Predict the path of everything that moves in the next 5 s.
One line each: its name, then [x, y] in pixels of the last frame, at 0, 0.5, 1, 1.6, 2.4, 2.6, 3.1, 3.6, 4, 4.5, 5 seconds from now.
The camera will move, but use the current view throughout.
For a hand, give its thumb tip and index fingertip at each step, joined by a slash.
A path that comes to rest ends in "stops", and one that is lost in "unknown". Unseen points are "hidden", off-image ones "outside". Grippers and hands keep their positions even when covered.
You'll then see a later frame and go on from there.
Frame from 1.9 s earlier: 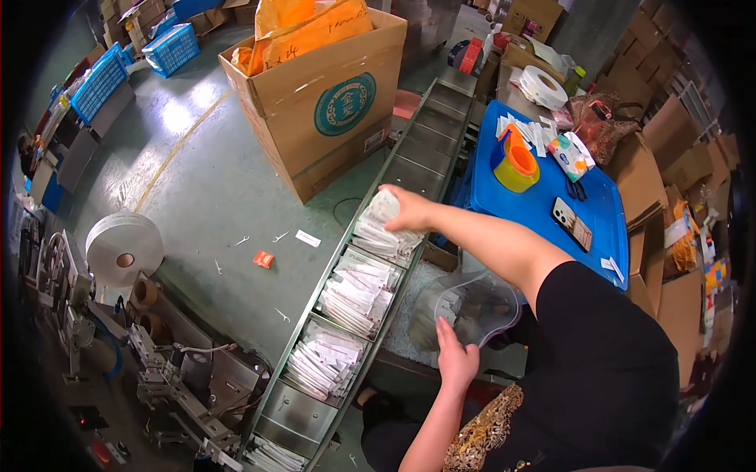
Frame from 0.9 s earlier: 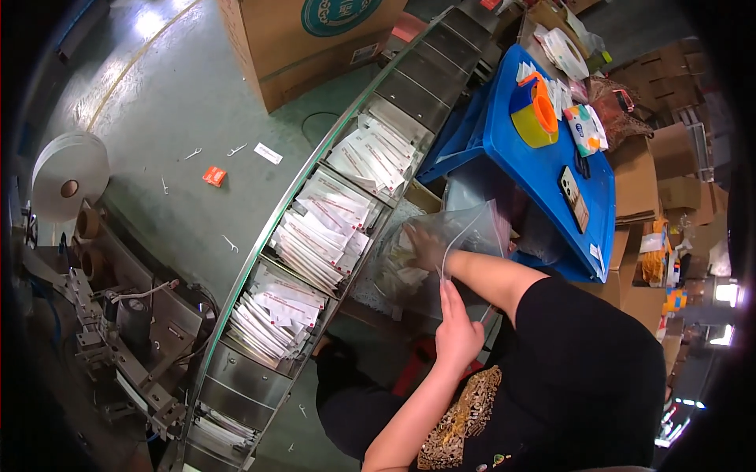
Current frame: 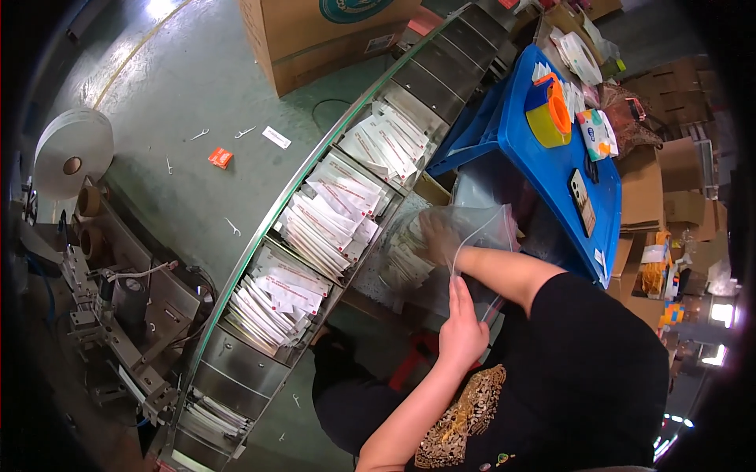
clear plastic zip bag: [446, 254] [449, 253] [453, 249] [455, 254] [458, 260] [465, 256] [459, 243] [463, 251] [462, 250] [443, 258] [440, 267]
bunch of white paper packets: [387, 142] [387, 142] [387, 142] [376, 149] [383, 136] [439, 104] [430, 242] hidden hidden hidden hidden
bunch of white paper packets: [331, 216] [331, 216] [331, 216] [331, 216] [331, 216] [331, 216] [331, 216] [331, 216] [331, 216] [331, 216] [335, 198]
right hand: [424, 243]/[421, 214] [415, 284]/[409, 281] [463, 294]/[459, 294] [363, 154]/[381, 111] [391, 150]/[374, 120] [442, 122]/[429, 90] [409, 270]/[401, 250] [471, 245]/[461, 214] [411, 160]/[406, 146] [341, 152]/[351, 165] [342, 199]/[331, 179]

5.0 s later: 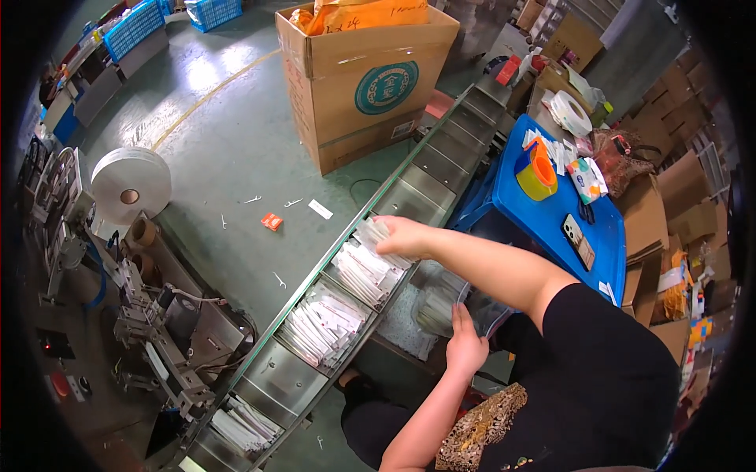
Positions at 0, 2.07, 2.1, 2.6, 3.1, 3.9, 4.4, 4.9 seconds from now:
clear plastic zip bag: [455, 307] [464, 287] [465, 288] [464, 287] [445, 313] [439, 325] [453, 309] [457, 297]
bunch of white paper packets: [372, 250] [446, 290] [447, 289] [447, 295] hidden hidden hidden hidden
bunch of white paper packets: hidden [371, 263] [371, 263] [371, 263] [371, 263] [349, 279] [384, 242] [448, 298]
left hand: [481, 337]/[461, 304] [476, 333]/[446, 304] [480, 335]/[452, 306] [485, 335]/[460, 303] [480, 335]/[457, 302] [480, 337]/[462, 303] [473, 333]/[447, 302] [464, 327]/[427, 304]
right hand: [378, 250]/[370, 237] [452, 305]/[449, 277] [450, 299]/[448, 273] [446, 310]/[453, 280] [368, 280]/[374, 229] [349, 290]/[356, 243] [388, 252]/[383, 206] [455, 314]/[455, 281]

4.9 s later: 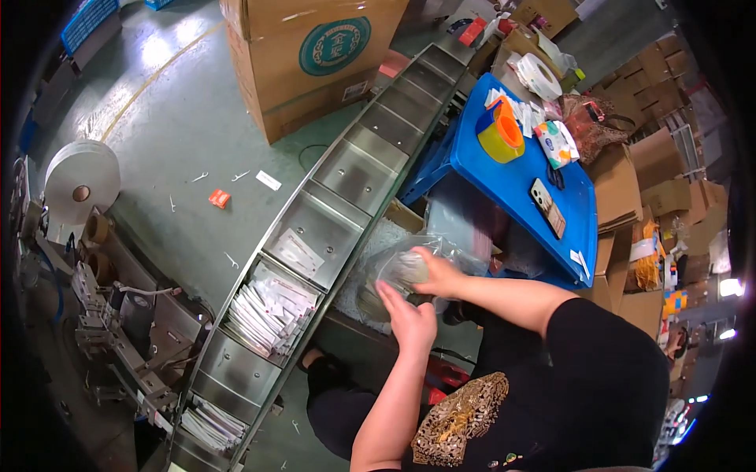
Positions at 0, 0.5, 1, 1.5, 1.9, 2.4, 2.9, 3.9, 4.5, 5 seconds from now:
clear plastic zip bag: [416, 271] [412, 276] [427, 273] [429, 256] [429, 258] [429, 256] [427, 254] [429, 260] [412, 285] [427, 266]
bunch of white paper packets: [269, 312] [269, 312] [269, 312] [269, 312] [269, 312] [269, 313] [274, 308] [265, 310] [377, 248] [402, 268]
left hand: [425, 304]/[383, 281] [442, 314]/[408, 280] [442, 312]/[412, 277] [452, 302]/[434, 285] [460, 297]/[446, 278] [450, 289]/[419, 272] [463, 299]/[444, 270] [443, 288]/[423, 267] [428, 302]/[396, 271] [437, 307]/[404, 273]
right hand: [416, 287]/[414, 252] [398, 285]/[401, 263] [410, 262]/[394, 245] [287, 245]/[297, 249] [286, 266]/[292, 259] [271, 291]/[277, 254] [294, 296]/[279, 253] [266, 323]/[267, 271] [389, 250]/[372, 219] [409, 281]/[411, 251]

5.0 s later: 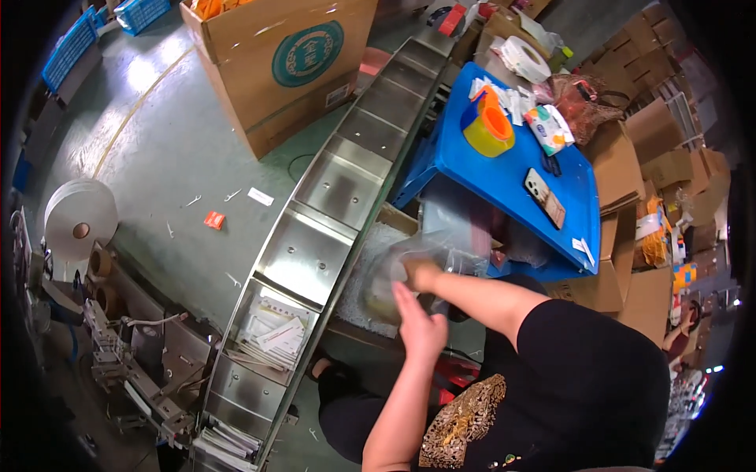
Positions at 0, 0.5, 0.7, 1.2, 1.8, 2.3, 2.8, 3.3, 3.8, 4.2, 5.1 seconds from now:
thin stack of white paper packets: [274, 334] [274, 334] [274, 334] [274, 334] [273, 336] [269, 342] [264, 348] [259, 355] [259, 357] [264, 321] [371, 428]
left hand: [432, 313]/[394, 283] [434, 325]/[400, 293] [441, 320]/[408, 285] [450, 397]/[447, 378] [218, 471]/[219, 444] outside [230, 463]/[214, 459] [231, 446]/[212, 441] [236, 456]/[220, 444] outside/[247, 471] [248, 406]/[220, 408]
right hand: [404, 286]/[403, 255] [404, 301]/[400, 265] [441, 277]/[429, 246] [287, 346]/[275, 306] [271, 330]/[272, 282] [260, 341]/[263, 313] [252, 346]/[258, 316] [249, 359]/[251, 314] [250, 356]/[253, 321] [266, 331]/[261, 290] [367, 419]/[335, 364]

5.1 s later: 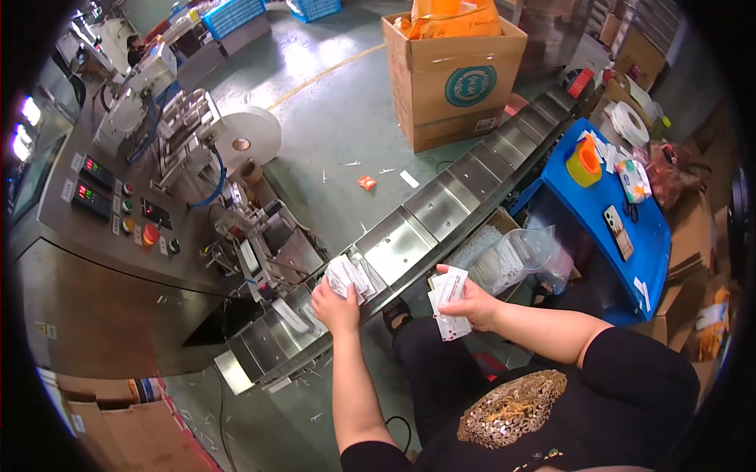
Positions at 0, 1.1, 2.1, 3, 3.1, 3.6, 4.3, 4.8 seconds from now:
clear plastic zip bag: [514, 258] [514, 258] [514, 258] [514, 258] [514, 258] [515, 266] [500, 270] [493, 267]
thin stack of white paper packets: [449, 302] [462, 325] [435, 370] [447, 376] [477, 334] [506, 268] hidden hidden
left hand: [348, 290]/[325, 281] [352, 312]/[344, 308] [408, 391]/[420, 347] [411, 364]/[438, 330] [435, 329]/[453, 301] [503, 296]/[498, 262] [495, 296]/[502, 259] [498, 261]/[483, 265]
right hand: [444, 309]/[440, 268] [456, 330]/[455, 290] [431, 389]/[437, 343] [450, 377]/[447, 350] [476, 337]/[480, 303] [498, 265]/[506, 259] [518, 279]/[517, 246] [530, 359]/[524, 346]

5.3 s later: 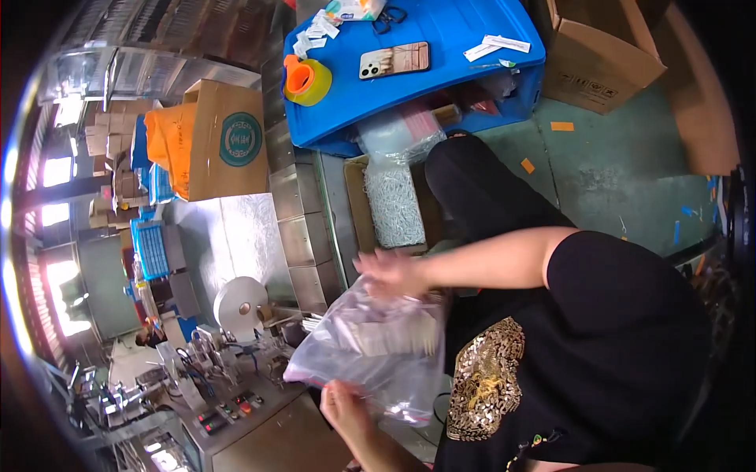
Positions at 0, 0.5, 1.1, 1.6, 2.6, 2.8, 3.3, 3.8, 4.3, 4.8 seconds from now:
clear plastic zip bag: [376, 348] [399, 337] [368, 361] [372, 334] [350, 365] [358, 362] [373, 337] [348, 347] [344, 332] [331, 312]
left hand: [332, 379]/[350, 389] [367, 364]/[379, 372] [333, 415]/[341, 423] [344, 372]/[352, 384] [317, 431]/[326, 440] [329, 419]/[336, 428] [338, 371]/[348, 386] [305, 398]/[312, 410] [288, 366]/[295, 383] [256, 397]/[250, 385]
right hand: [372, 290]/[362, 258] [373, 322]/[364, 291] [370, 310]/[356, 286] [369, 311]/[361, 293] [356, 316]/[344, 288] [344, 295]/[335, 271] [353, 281]/[343, 258] [382, 306]/[371, 286] [395, 275]/[406, 288] [386, 255]/[390, 284]

